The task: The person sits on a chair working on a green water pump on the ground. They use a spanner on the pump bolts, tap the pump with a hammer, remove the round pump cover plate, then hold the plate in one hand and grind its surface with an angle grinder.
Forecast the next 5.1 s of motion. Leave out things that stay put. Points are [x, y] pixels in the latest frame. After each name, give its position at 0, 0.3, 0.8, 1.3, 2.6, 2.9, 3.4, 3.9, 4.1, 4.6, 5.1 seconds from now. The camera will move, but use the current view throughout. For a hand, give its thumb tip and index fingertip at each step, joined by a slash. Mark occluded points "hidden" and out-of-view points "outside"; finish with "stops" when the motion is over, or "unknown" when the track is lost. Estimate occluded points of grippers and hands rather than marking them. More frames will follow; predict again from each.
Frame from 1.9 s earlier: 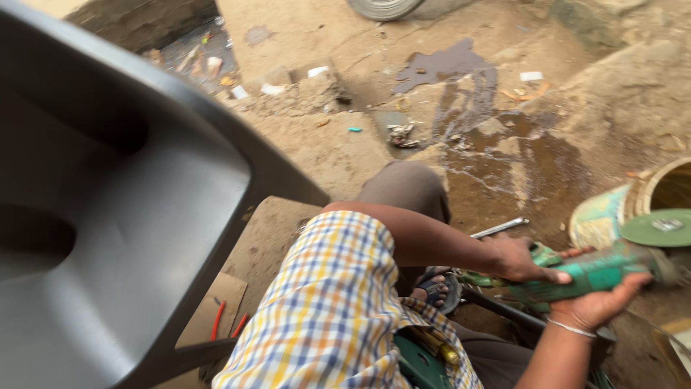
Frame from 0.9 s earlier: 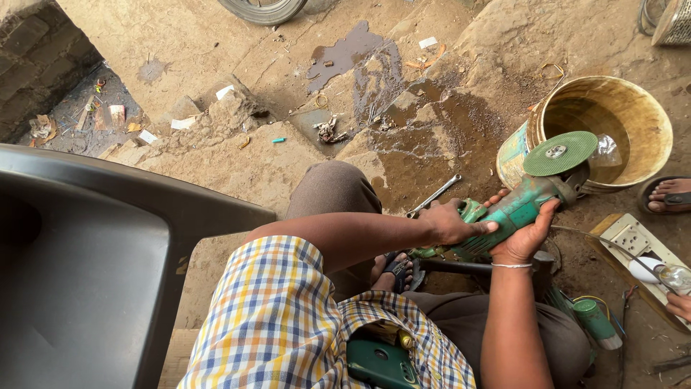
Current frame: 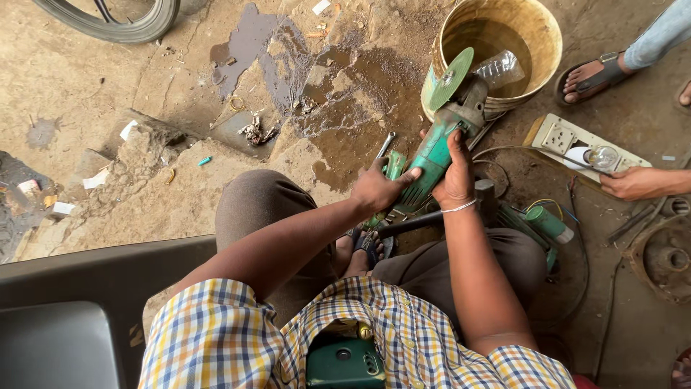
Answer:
green angle grinder: [443, 140] [443, 140] [444, 141] [477, 136] [468, 125] [469, 127] [468, 121] [481, 118] [470, 123] [465, 119] [463, 105]
round metal pump cover plate: [394, 170] [394, 169] [401, 169] [355, 117] [359, 108] [360, 108] [363, 111] [358, 109] [360, 109] [364, 111] [368, 113]
left hand: [421, 174]/[382, 158] [421, 176]/[382, 157] [425, 178]/[387, 160] [288, 112]/[343, 99] [292, 112]/[340, 92] [294, 112]/[337, 92] [296, 112]/[340, 94] [291, 112]/[336, 92] [293, 112]/[338, 92] [298, 111]/[343, 93] [302, 115]/[347, 97]
right hand: [462, 135]/[442, 122] [466, 131]/[429, 127] [477, 130]/[430, 135] [522, 122]/[475, 109] [434, 132]/[481, 116] [436, 133]/[484, 113] [433, 126]/[481, 109] [445, 122]/[494, 100] [435, 133]/[486, 108] [431, 130]/[481, 110] [429, 116]/[482, 99]

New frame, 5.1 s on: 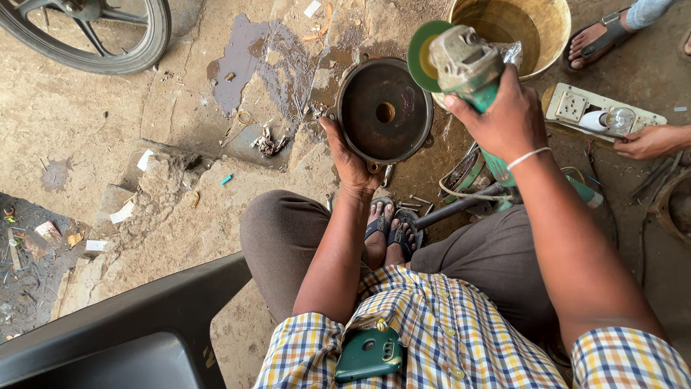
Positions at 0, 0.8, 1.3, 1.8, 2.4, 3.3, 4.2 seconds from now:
green angle grinder: [478, 90] [483, 82] [475, 73] [479, 74] [462, 72] [452, 59] [497, 46]
round metal pump cover plate: [384, 111] [389, 112] [399, 116] [393, 112] [391, 112] [401, 116] [398, 118]
left hand: [321, 122]/[360, 98] [326, 121]/[364, 99] [333, 121]/[376, 101] [328, 119]/[370, 98] [326, 118]/[368, 97] [344, 120]/[380, 107] [335, 120]/[372, 105]
right hand: [447, 106]/[495, 81] [449, 98]/[494, 67] [440, 89]/[488, 46] [446, 90]/[494, 57] [433, 91]/[477, 58] [421, 84]/[469, 45] [472, 41]/[502, 7]

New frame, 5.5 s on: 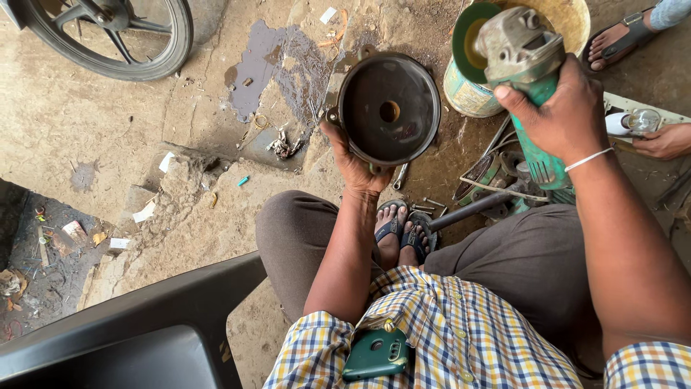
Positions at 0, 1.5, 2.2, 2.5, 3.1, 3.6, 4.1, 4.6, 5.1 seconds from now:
green angle grinder: [529, 84] [482, 74] [480, 65] [462, 61] [475, 58] [465, 63] [489, 51] [522, 77] [519, 85]
round metal pump cover plate: [389, 110] [394, 119] [400, 120] [403, 124] [401, 124] [399, 124] [410, 129] [407, 114] [406, 121]
left hand: [325, 128]/[370, 101] [337, 132]/[370, 113] [341, 126]/[376, 110] [344, 127]/[377, 109] [342, 129]/[375, 111] [343, 126]/[375, 111] [355, 122]/[387, 109] [330, 124]/[386, 100] [329, 125]/[376, 103]
right hand: [501, 98]/[545, 72] [453, 100]/[504, 61] [449, 90]/[502, 49] [436, 89]/[487, 53] [446, 82]/[496, 43] [435, 86]/[488, 49] [458, 71]/[504, 32] [493, 94]/[542, 68] [487, 105]/[542, 76]

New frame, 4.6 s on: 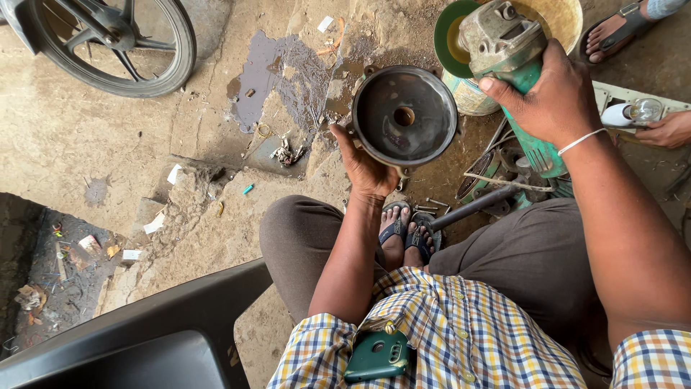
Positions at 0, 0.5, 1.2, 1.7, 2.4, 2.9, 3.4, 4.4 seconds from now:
green angle grinder: [516, 73] [513, 82] [479, 79] [467, 73] [476, 65] [470, 64] [461, 67] [530, 68]
round metal pump cover plate: [404, 116] [404, 123] [405, 125] [404, 126] [406, 127] [403, 126] [407, 129] [380, 119]
left hand: [329, 130]/[382, 104] [328, 130]/[373, 107] [336, 129]/[374, 114] [334, 130]/[373, 111] [349, 127]/[376, 111] [345, 128]/[371, 112] [349, 129]/[375, 114] [328, 151]/[367, 120]
right hand: [487, 92]/[536, 64] [483, 103]/[536, 72] [454, 102]/[501, 65] [439, 96]/[481, 40] [451, 90]/[500, 40] [444, 90]/[494, 45] [435, 91]/[481, 31] [506, 83]/[549, 53]

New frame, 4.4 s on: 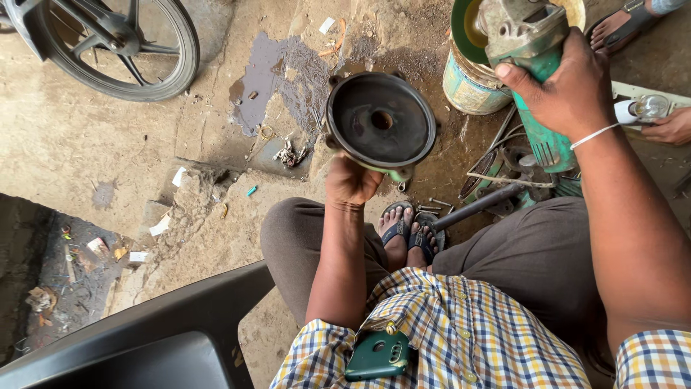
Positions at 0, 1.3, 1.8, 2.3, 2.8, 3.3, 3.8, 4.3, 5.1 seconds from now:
green angle grinder: [531, 67] [519, 100] [501, 89] [489, 74] [477, 68] [468, 67] [452, 65] [442, 70] [446, 71]
round metal pump cover plate: [381, 120] [406, 124] [401, 123] [406, 126] [406, 126] [408, 128] [416, 131] stops
left hand: [330, 152]/[369, 121] [337, 131]/[370, 115] [332, 134]/[365, 111] [335, 134]/[369, 113] [335, 133]/[364, 114] [339, 130]/[372, 114] [346, 129]/[384, 113] [347, 133]/[375, 112] [345, 130]/[382, 109]
right hand: [507, 82]/[551, 51] [489, 120]/[543, 84] [470, 108]/[523, 68] [465, 97]/[517, 57] [453, 94]/[497, 41] [445, 93]/[490, 48] [431, 96]/[474, 52] [428, 103]/[470, 58] [432, 103]/[472, 55]

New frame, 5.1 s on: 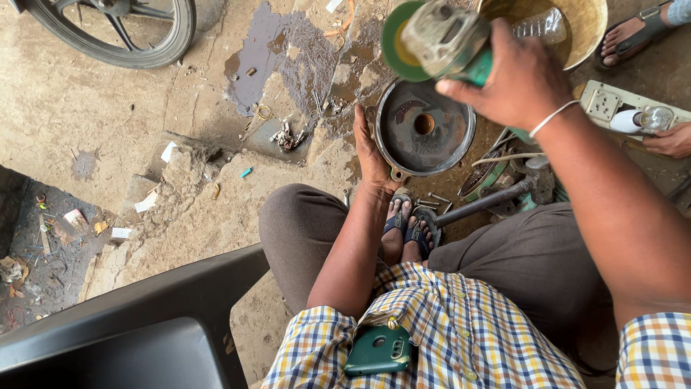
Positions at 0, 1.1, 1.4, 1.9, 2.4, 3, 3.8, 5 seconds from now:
green angle grinder: [463, 63] [458, 72] [565, 81] [543, 113] [553, 113] [530, 135] [483, 160] [486, 147]
round metal pump cover plate: [424, 123] [430, 129] [413, 119] [392, 113] [401, 121] [394, 105] [369, 97] [371, 101]
left hand: [351, 116]/[390, 97] [373, 111]/[399, 99] [324, 128]/[389, 103] [307, 115]/[368, 85] [306, 133]/[378, 105] [320, 121]/[366, 91] [333, 120]/[349, 98] [334, 124]/[349, 103]
right hand: [446, 95]/[491, 48] [437, 101]/[476, 57] [555, 62]/[571, 44] [531, 112]/[543, 93] [544, 113]/[549, 100] [501, 145]/[540, 121] [456, 177]/[496, 142] [457, 162]/[496, 129]

